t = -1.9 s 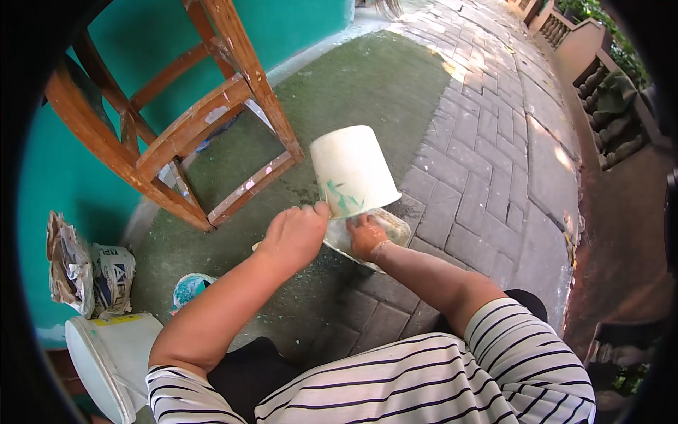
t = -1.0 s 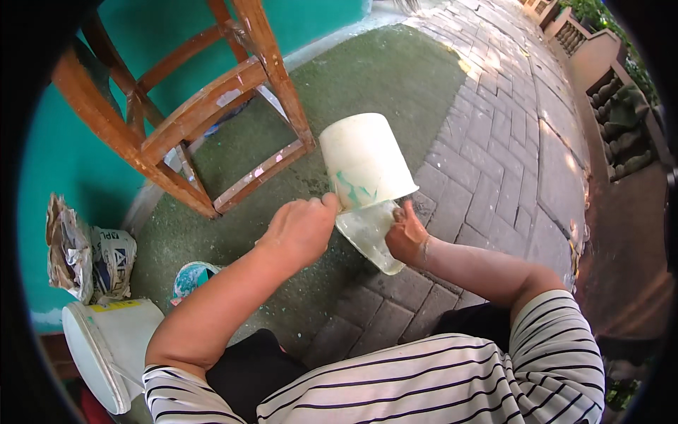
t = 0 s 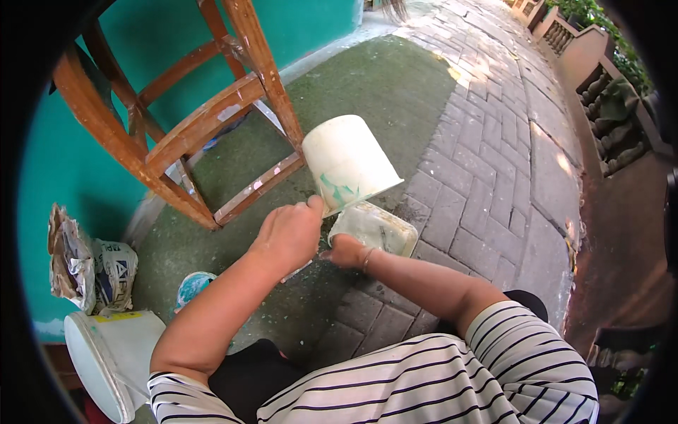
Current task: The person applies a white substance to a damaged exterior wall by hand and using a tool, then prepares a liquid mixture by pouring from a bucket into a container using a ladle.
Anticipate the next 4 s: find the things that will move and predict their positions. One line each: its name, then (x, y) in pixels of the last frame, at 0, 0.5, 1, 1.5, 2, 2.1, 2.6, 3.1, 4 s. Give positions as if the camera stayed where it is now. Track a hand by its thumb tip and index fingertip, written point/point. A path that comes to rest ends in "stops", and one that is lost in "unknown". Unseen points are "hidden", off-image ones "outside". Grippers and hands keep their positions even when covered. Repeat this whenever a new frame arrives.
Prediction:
right hand: (330, 247)/(335, 246) (337, 253)/(346, 247) (339, 252)/(343, 249) (337, 240)/(357, 244) (335, 215)/(341, 202) (329, 208)/(336, 191) (337, 254)/(347, 253) (352, 246)/(364, 240) (339, 257)/(350, 255)

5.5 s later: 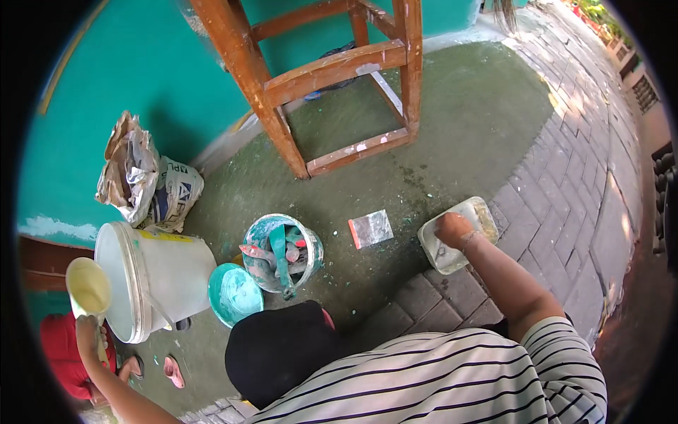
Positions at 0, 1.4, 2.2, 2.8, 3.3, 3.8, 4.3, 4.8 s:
cream plastic ladle: (89, 287) (93, 266) (487, 204) (512, 201) (504, 195) (503, 193) (498, 167) (480, 154)
rectangular plastic container: (459, 234) (465, 234) (482, 242) (506, 251) (506, 251) (506, 251) (506, 251) (478, 236)
left hand: (96, 315)/(99, 320) (75, 311)/(81, 303) (434, 259)/(421, 237) (476, 260)/(470, 235) (472, 261)/(470, 241) (460, 260)/(467, 247) (448, 233)/(453, 218) (436, 223)/(432, 204)
right hand: (441, 234)/(444, 230) (454, 232)/(454, 229) (448, 227)/(444, 228) (445, 200)/(442, 189) (455, 202)/(455, 187) (452, 200)/(456, 182) (452, 214)/(450, 206) (473, 258)/(477, 240)

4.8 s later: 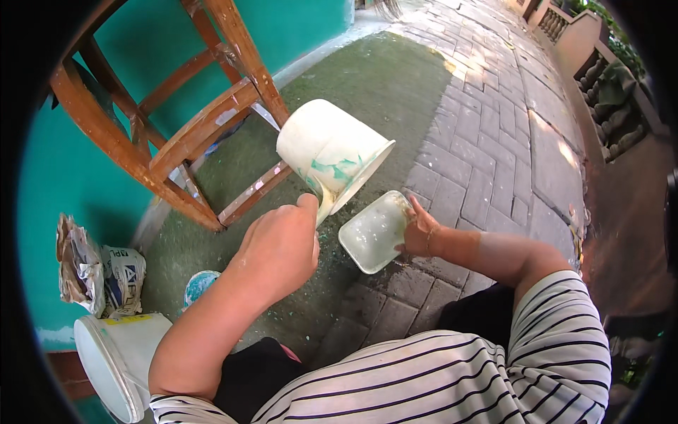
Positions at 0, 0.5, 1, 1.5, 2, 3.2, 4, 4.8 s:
cream plastic ladle: (333, 155) (339, 163) (356, 163) (343, 166) (344, 167) (321, 178) (241, 154) (145, 152)
rectangular plastic container: (376, 231) (385, 236) (389, 237) (389, 237) (389, 233) (391, 241) (381, 239) (340, 211)
left hand: (311, 237)/(300, 222) (317, 246)/(305, 230) (328, 246)/(314, 228) (320, 244)/(306, 226) (319, 244)/(306, 225) (295, 251)/(282, 233) (221, 246)/(208, 237) (133, 256)/(129, 243)
right hand: (401, 249)/(401, 229) (410, 242)/(405, 213) (388, 250)/(386, 242) (378, 250)/(371, 237) (353, 254)/(353, 254) (411, 225)/(411, 220) (418, 224)/(413, 220) (356, 218)/(354, 199)

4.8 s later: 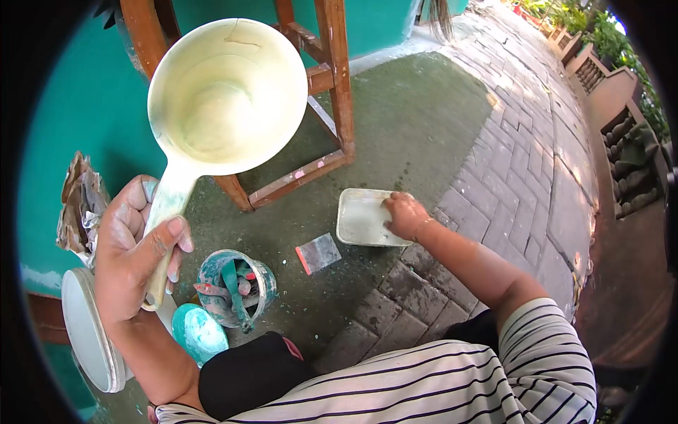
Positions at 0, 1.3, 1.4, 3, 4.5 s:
cream plastic ladle: (227, 101) (299, 129) (296, 129) (335, 142) (357, 153)
black scraper blade: hidden (374, 223) (372, 214) (379, 236) (363, 238)
left hand: (179, 217)/(173, 201) (242, 223)/(235, 210) (244, 223)/(236, 211) (281, 223)/(271, 211) (311, 225)/(303, 208)
right hand: (388, 228)/(388, 209) (383, 228)/(383, 225) (381, 227)/(382, 223) (370, 222)/(376, 220) (368, 247)/(373, 234)

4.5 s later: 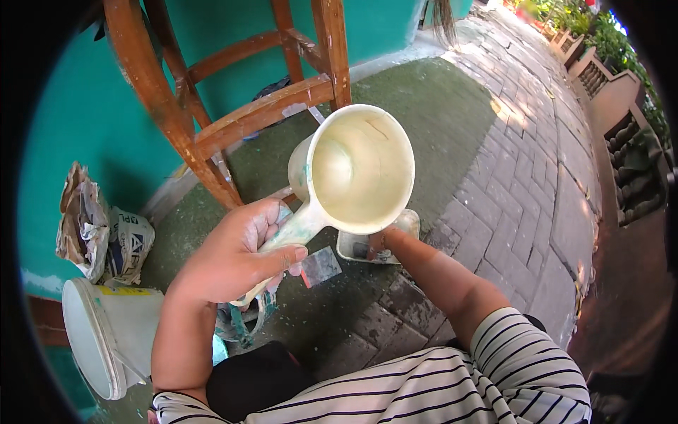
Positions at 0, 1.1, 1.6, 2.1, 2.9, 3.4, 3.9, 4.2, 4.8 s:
cream plastic ladle: (355, 171) (339, 173) (356, 155) (43, 233) (87, 332) (87, 332) (87, 332) hidden hidden
black scraper blade: (362, 250) (537, 225) (571, 231) (513, 244) (477, 221) (471, 230) (454, 244) (456, 244) (448, 241)
left hand: (305, 255)/(297, 236) (297, 252)/(287, 239) (323, 239)/(306, 231) unknown
right hand: (367, 260)/(372, 246) (536, 261)/(533, 261) (563, 239)/(558, 241) (517, 258)/(521, 249) (486, 230)/(491, 227) (484, 237)/(489, 233) (464, 252)/(471, 247) (465, 252)/(473, 246) (460, 249)/(466, 244)

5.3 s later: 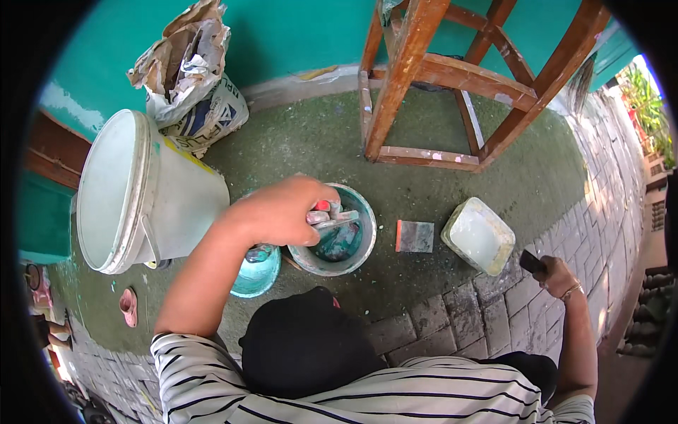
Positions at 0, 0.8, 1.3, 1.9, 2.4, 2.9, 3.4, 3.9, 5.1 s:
black scraper blade: (532, 263) hidden hidden (291, 221) stops
bunch of paintbrushes and tools: (323, 219) (277, 200) (259, 196) (230, 184) (229, 188) (233, 197) (245, 193) (232, 198) (239, 210)
pink-handled paintbrush: (299, 219) (299, 219) (298, 225) (325, 225) (310, 219) (294, 229) stops
teal paint-stained scraper blade: hidden hidden hidden hidden hidden hidden hidden (326, 214) (317, 226)
left hand: (309, 237)/(327, 209) (258, 227)/(273, 187) (249, 221)/(257, 176) (221, 211)/(223, 152) (215, 219)/(222, 164) (216, 226)/(229, 178) (226, 224)/(240, 177) (217, 228)/(226, 178) (225, 242)/(231, 185)
right hand: (536, 276)/(540, 273) (345, 240)/(346, 226) (310, 232)/(317, 229) (334, 225)/(338, 218) (319, 208)/(336, 208) (339, 243)/(339, 237) (342, 245)/(345, 241) (349, 232)/(345, 227) (376, 217)/(386, 219)

